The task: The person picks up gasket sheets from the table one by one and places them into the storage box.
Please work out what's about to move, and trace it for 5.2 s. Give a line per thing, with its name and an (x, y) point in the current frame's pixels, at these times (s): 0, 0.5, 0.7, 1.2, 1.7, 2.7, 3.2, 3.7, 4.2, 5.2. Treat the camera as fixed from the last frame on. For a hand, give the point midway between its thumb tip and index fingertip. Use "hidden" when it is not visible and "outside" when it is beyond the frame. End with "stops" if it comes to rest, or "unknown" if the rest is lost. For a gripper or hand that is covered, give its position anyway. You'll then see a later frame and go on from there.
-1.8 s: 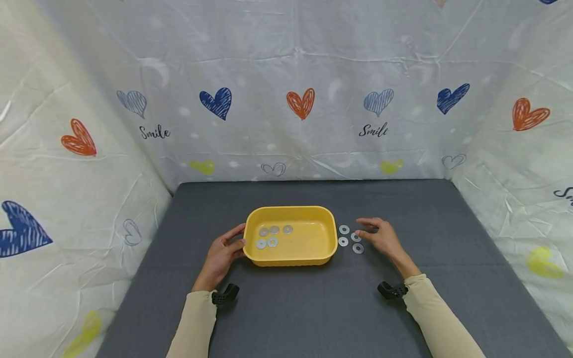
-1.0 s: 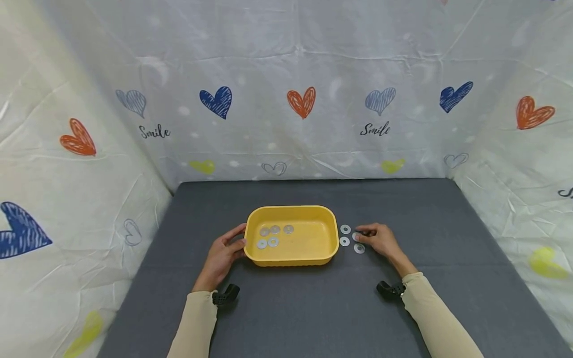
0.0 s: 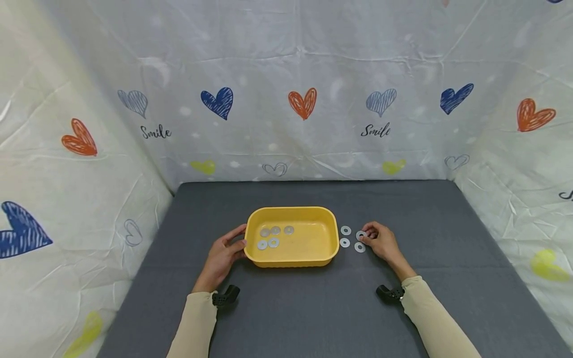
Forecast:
silver ring gasket: (361, 236) (362, 234) (362, 234) (363, 229) (359, 222) (321, 219) (308, 220) (299, 222) (294, 225) (289, 237)
right hand: (343, 233) (344, 230) (344, 230) (345, 224) (342, 220) (306, 216) (294, 216) (285, 218) (278, 220) (272, 231)

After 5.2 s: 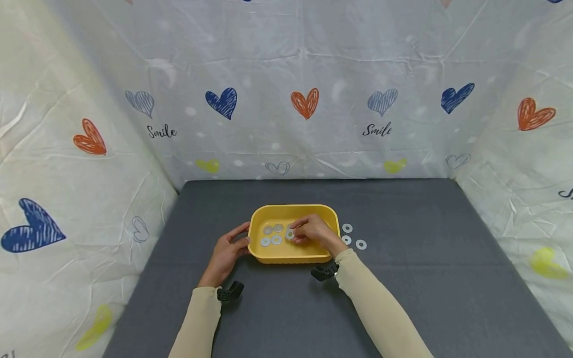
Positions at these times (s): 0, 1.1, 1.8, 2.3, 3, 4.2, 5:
right hand: (275, 228) (281, 224) (292, 215) (316, 219) (336, 228) (343, 239) (343, 241)

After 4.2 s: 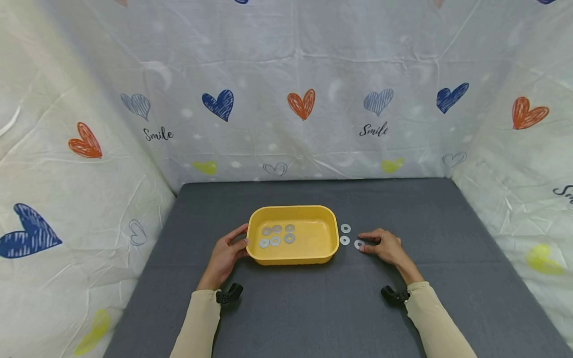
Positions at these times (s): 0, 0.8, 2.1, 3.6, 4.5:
silver ring gasket: (359, 245) (361, 244) (361, 243) (361, 232) (349, 222)
right hand: (341, 239) (341, 241) (343, 238) (343, 227) (331, 217)

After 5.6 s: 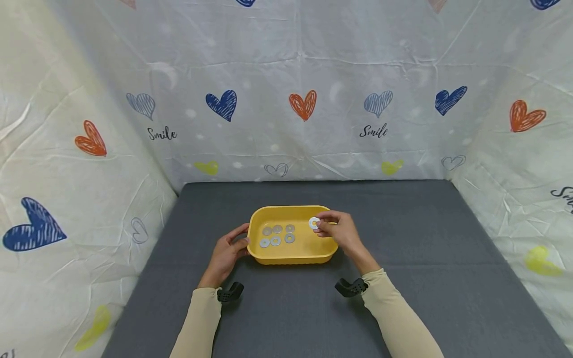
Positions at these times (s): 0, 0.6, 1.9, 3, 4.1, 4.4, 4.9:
silver ring gasket: (314, 223) (298, 229) (290, 247) stops
right hand: (299, 218) (283, 224) (277, 240) (289, 218) (333, 209) (335, 209) (333, 213)

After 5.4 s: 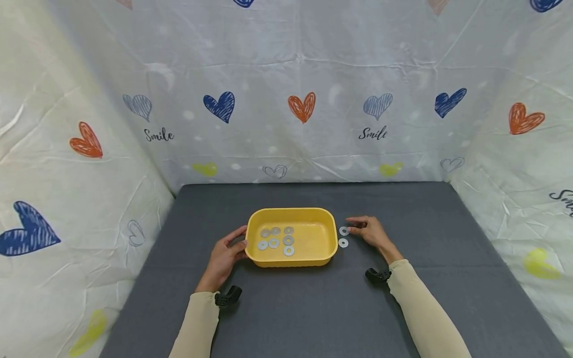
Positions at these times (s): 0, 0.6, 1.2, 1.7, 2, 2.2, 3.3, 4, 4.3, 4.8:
silver ring gasket: (344, 231) (344, 231) (346, 229) (350, 226) (353, 225) (354, 223) (337, 219) (319, 221) (310, 222) (298, 226)
right hand: (329, 224) (327, 227) (328, 226) (334, 223) (336, 222) (337, 219) (320, 215) (303, 216) (296, 218) (283, 222)

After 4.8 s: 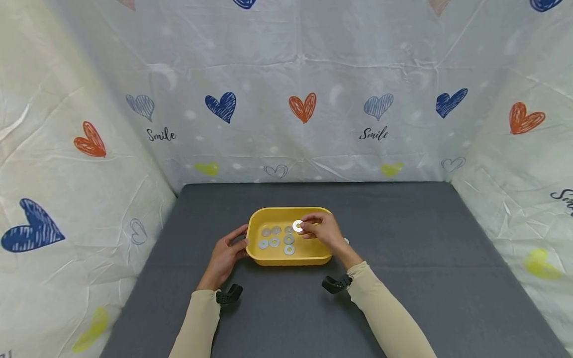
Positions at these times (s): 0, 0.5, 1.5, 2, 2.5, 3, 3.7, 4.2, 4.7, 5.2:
silver ring gasket: (298, 226) (287, 232) (279, 250) stops
right hand: (283, 221) (273, 227) (264, 242) (265, 240) (271, 227) (290, 220) (323, 221) (328, 224) (327, 232) (324, 236)

